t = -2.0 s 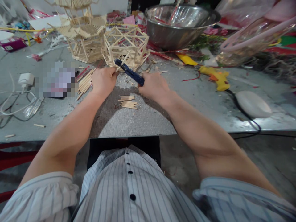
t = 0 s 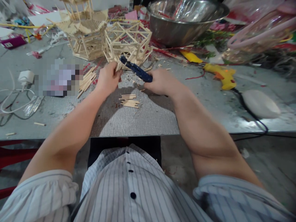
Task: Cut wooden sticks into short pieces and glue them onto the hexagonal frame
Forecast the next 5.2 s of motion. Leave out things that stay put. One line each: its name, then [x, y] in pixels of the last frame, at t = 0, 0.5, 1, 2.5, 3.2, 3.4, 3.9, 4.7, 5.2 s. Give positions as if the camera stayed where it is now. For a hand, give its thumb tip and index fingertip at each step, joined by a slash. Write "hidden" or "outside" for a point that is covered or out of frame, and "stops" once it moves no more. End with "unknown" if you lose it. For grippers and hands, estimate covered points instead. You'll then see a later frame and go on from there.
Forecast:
blue cutting pliers: [138, 71] [136, 70] [134, 70] [136, 69] [155, 65] [159, 64] [170, 67] stops
single wooden stick: [120, 66] [120, 64] [118, 63] [120, 62] [128, 60] [133, 65] [137, 72] [138, 82] [137, 92]
small bunch of short sticks: hidden hidden hidden hidden [116, 66] [122, 70] [125, 75] [128, 80] [129, 87]
left hand: [120, 72]/[121, 75] [119, 69]/[118, 68] [117, 66]/[116, 68] [120, 64]/[118, 68] [120, 68]/[116, 76] [126, 73]/[126, 82] [132, 76]/[131, 86] [136, 84]/[131, 93] [140, 96]/[127, 99]
right hand: [143, 86]/[144, 85] [141, 87]/[140, 88] [140, 84]/[140, 87] [144, 88]/[133, 73] unknown

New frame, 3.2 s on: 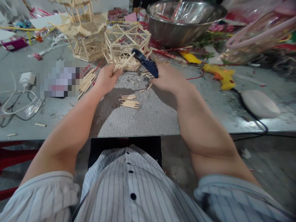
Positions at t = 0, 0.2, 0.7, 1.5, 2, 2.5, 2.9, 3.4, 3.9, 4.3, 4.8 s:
blue cutting pliers: [154, 66] [158, 65] [164, 71] stops
single wooden stick: [128, 61] [132, 67] [137, 73] [137, 83] [136, 93] [137, 93] [142, 78] [136, 80] [134, 79] hidden hidden
small bunch of short sticks: [116, 68] [121, 72] [125, 76] [128, 81] [129, 88] [130, 87] [127, 79] [128, 80] [129, 79] [127, 87] [130, 94]
left hand: [120, 70]/[116, 77] [125, 74]/[126, 83] [131, 77]/[131, 87] [135, 85]/[131, 93] [139, 97]/[126, 100] [139, 96]/[129, 99] [134, 80]/[134, 86] [134, 83]/[138, 84] [133, 84]/[136, 87] [125, 90]/[126, 91] [125, 96]/[131, 95]

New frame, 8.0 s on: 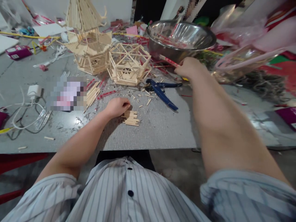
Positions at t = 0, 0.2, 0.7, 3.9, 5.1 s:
pair of long wooden chopsticks: [170, 62] [179, 57] [154, 69] [148, 87] [152, 85]
red and clear chopstick wrapper: [169, 61] [178, 57] [161, 59] hidden hidden
left hand: [127, 105]/[129, 107] [127, 104]/[129, 105] [132, 96]/[130, 99] unknown
right hand: [174, 71]/[179, 69] [181, 67]/[184, 69] [143, 72]/[145, 79] [161, 71]/[151, 80] [137, 86]/[141, 91]

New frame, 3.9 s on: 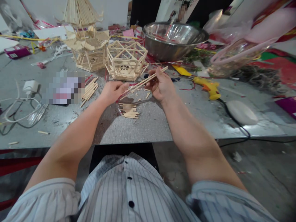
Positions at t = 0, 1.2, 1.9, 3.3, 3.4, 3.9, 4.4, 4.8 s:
right hand: [157, 62]/[148, 73] [134, 77]/[138, 84] [131, 82]/[136, 86] [133, 103]/[131, 104] [132, 102]/[131, 104] [129, 101]/[128, 101] [130, 105]/[128, 105] [131, 106]/[129, 106]

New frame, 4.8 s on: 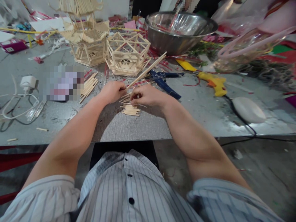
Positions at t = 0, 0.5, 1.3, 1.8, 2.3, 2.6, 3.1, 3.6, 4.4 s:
pair of long wooden chopsticks: [147, 70] [146, 71] [147, 71] [147, 71] [157, 62] [158, 68] [149, 73] stops
right hand: [132, 103]/[130, 103] [131, 104]/[130, 103] [133, 109]/[133, 109] [132, 112]/[132, 111] [126, 83]/[133, 84] [126, 84]/[132, 88] [128, 84]/[129, 87] [130, 84]/[130, 88] [132, 81]/[133, 86]

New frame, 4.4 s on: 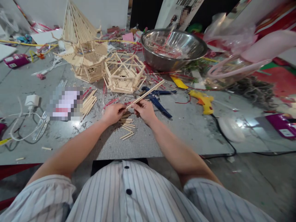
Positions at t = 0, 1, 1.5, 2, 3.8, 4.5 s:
pair of long wooden chopsticks: [146, 94] [146, 95] [167, 81] [165, 88] stops
wooden stick pagoda model: [84, 52] [84, 52] [84, 52] [84, 52] [85, 43] [83, 44]
left hand: [125, 110]/[125, 111] [125, 111]/[126, 113] [124, 109]/[127, 106] [108, 96]/[108, 88] [87, 57]/[88, 62] [103, 74]/[98, 61]
right hand: [130, 104]/[131, 105] [127, 106]/[129, 108] [161, 89]/[163, 93] [164, 88]/[168, 87] [153, 99]/[151, 100] [152, 101]/[150, 101]

